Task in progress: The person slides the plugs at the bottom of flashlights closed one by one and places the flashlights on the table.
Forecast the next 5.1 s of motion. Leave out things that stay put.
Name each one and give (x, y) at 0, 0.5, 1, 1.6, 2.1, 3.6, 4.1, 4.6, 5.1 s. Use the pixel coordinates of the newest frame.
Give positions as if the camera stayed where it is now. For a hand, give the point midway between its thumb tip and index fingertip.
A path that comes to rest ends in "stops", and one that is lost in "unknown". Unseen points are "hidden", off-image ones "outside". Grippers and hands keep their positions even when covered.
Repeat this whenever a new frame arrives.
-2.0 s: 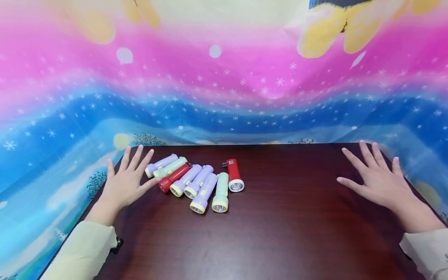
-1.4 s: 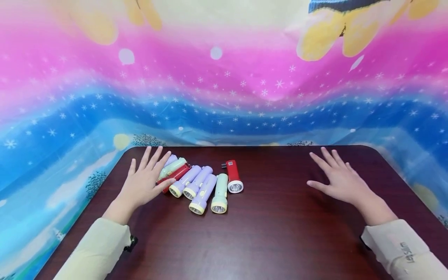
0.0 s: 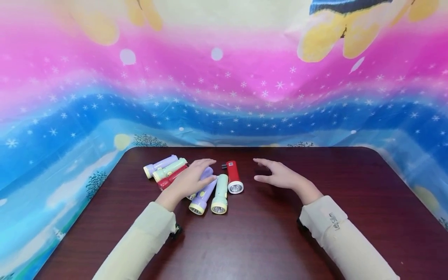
red flashlight with white rim: (234, 177) (234, 177) (234, 177) (234, 177) (234, 177) (237, 171) (241, 174) (244, 180) (248, 184)
left hand: (218, 170) (227, 169) (229, 170) (230, 171) (231, 171) (236, 167) (239, 169) (243, 176) (247, 181)
right hand: (256, 168) (242, 170) (238, 170) (238, 169) (238, 169) (243, 162) (246, 163) (249, 169) (255, 173)

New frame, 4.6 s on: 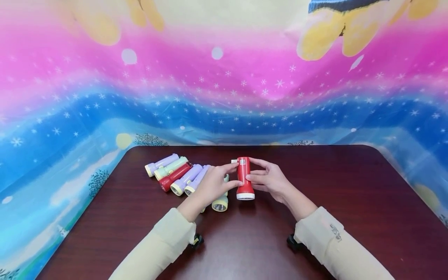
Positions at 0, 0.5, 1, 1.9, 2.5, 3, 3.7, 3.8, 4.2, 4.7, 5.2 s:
red flashlight with white rim: (244, 178) (249, 182) (255, 182) (253, 181) (252, 181) stops
left hand: (244, 174) (248, 179) (245, 176) (250, 165) stops
right hand: (250, 167) (255, 171) (261, 170) (260, 171) (258, 172) (257, 172) stops

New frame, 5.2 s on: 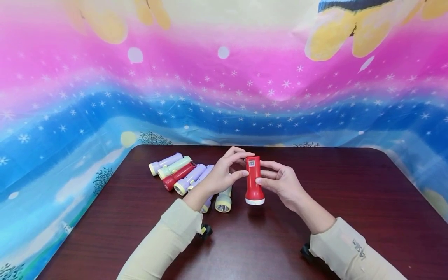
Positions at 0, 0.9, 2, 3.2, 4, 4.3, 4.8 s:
red flashlight with white rim: (254, 180) (268, 179) (299, 187) (320, 192) (322, 199) stops
left hand: (254, 165) (267, 164) (298, 173) (315, 179) (317, 186) stops
right hand: (259, 170) (272, 171) (302, 177) (320, 181) (320, 188) stops

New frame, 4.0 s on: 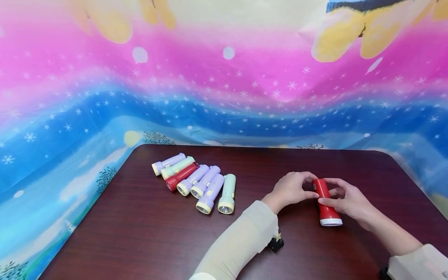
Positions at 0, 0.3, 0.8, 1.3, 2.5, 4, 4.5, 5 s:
left hand: (322, 188) (320, 189) (320, 190) (319, 192) (295, 180) (237, 178) (236, 183) (238, 183)

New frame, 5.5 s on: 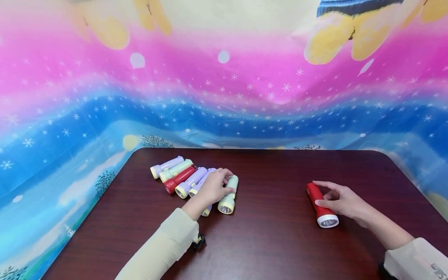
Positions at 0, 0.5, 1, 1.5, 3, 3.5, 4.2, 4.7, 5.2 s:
pale green flashlight: (229, 194) (231, 194) (234, 197) (233, 200) (233, 193) (234, 190) (247, 184) (250, 182) (254, 184)
left hand: (236, 184) (238, 185) (242, 190) (242, 195) (239, 187) (240, 184) (252, 176) (254, 174) (259, 176)
right hand: (319, 192) (320, 193) (320, 193) (320, 193) (323, 193) (332, 184) (320, 172) (301, 164) (279, 163)

